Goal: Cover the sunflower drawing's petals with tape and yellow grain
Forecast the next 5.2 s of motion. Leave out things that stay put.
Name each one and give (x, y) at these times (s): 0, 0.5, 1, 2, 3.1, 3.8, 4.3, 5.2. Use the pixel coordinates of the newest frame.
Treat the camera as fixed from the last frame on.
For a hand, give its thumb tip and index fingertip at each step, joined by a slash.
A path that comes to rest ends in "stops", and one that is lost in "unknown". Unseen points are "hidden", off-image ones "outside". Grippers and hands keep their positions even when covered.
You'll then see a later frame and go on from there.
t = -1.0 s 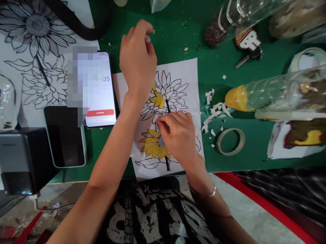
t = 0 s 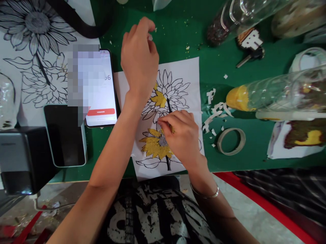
left hand: (143, 48)/(156, 39) (143, 48)/(157, 39) (142, 48)/(155, 40) (145, 36)/(157, 31) (148, 27)/(156, 27) (141, 117)/(146, 112) (140, 121)/(142, 119) (140, 122)/(143, 121)
right hand: (161, 120)/(159, 126) (162, 121)/(158, 127) (167, 119)/(162, 123) (165, 117)/(155, 120) (175, 40)/(173, 42) (181, 44)/(170, 47) (180, 44)/(171, 37) (182, 41)/(175, 25)

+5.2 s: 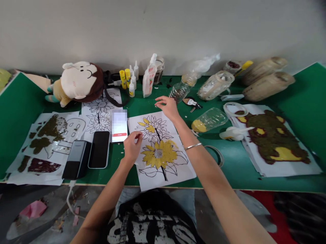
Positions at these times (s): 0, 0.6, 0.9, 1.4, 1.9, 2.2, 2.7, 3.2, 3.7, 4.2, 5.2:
left hand: (142, 135)/(144, 135) (141, 136)/(143, 136) (141, 136)/(143, 136) (142, 136)/(143, 136) (142, 136)/(144, 136) (145, 139)/(149, 138) (146, 145)/(150, 141) (148, 147)/(151, 142) (148, 148)/(151, 144) stops
right hand: (158, 105)/(154, 101) (159, 105)/(156, 102) (159, 105)/(154, 102) (160, 107)/(156, 100) (158, 111)/(157, 111) (158, 134)/(154, 134) (157, 140)/(150, 140) (154, 139)/(153, 144) (156, 139)/(153, 144) (156, 138)/(155, 143) (156, 139)/(156, 142)

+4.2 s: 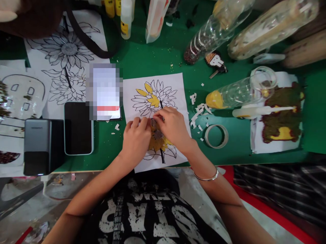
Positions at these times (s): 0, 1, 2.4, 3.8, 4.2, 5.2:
right hand: (156, 115)/(154, 121) (156, 115)/(154, 118) (157, 117)/(155, 118) (160, 119)/(156, 120) (159, 118)/(156, 119) (176, 121)/(171, 121)

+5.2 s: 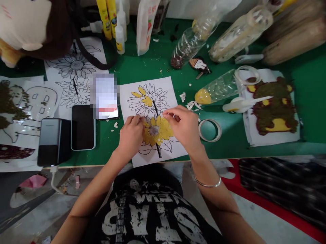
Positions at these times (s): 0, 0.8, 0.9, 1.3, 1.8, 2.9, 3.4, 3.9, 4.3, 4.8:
left hand: (140, 125)/(145, 118) (148, 142)/(151, 147) (144, 139)/(146, 145) (149, 133)/(144, 140) (148, 132)/(153, 127) (146, 130)/(150, 126) (147, 124)/(150, 126) stops
right hand: (165, 115)/(161, 116) (161, 148)/(154, 147) (158, 144)/(151, 142) (159, 131)/(153, 125) (157, 132)/(152, 127) (162, 139)/(156, 131) (161, 129)/(157, 128) (157, 126)/(154, 128) (157, 123)/(154, 126) (159, 124)/(154, 126)

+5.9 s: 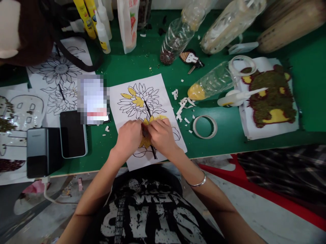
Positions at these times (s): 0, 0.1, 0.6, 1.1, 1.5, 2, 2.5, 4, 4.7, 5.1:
left hand: (138, 125)/(141, 128) (138, 126)/(141, 129) (135, 130)/(141, 131) (137, 130)/(142, 130) (137, 130)/(142, 129) (140, 127)/(143, 128) (139, 124)/(143, 127) (145, 135)/(147, 133) (145, 113)/(145, 118) (114, 56)/(122, 53)
right hand: (149, 126)/(147, 132) (148, 127)/(146, 132) (147, 124)/(146, 130) (148, 124)/(147, 131) (152, 128)/(151, 131) (152, 138)/(148, 136) (152, 139)/(145, 134) (156, 141)/(152, 141) (168, 139)/(163, 130) (199, 132)/(197, 126)

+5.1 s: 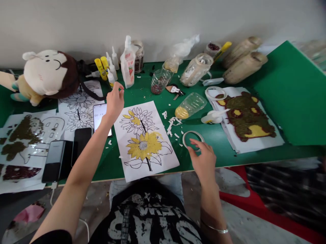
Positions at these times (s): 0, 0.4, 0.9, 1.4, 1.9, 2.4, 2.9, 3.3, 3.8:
white tape roll: (193, 140) (190, 136) (174, 140) (169, 142) (168, 144) (166, 149) (194, 145) (183, 140) (183, 140)
small white piece of tape: hidden hidden hidden hidden hidden hidden (124, 138) (135, 141) (142, 156)
left hand: (120, 92)/(125, 90) (119, 98)/(122, 100) (139, 132)/(149, 124) (157, 156)/(161, 150) (161, 154)/(162, 157) (161, 161)/(164, 168) (124, 141)/(129, 139) (125, 143)/(140, 139) (127, 143)/(128, 131)
right hand: (189, 146)/(188, 140) (190, 145)/(186, 143) (172, 151)/(172, 147) (165, 154)/(161, 148) (167, 155)/(159, 151) (169, 164)/(162, 164) (195, 154)/(191, 150) (173, 145)/(170, 141) (143, 160)/(150, 154)

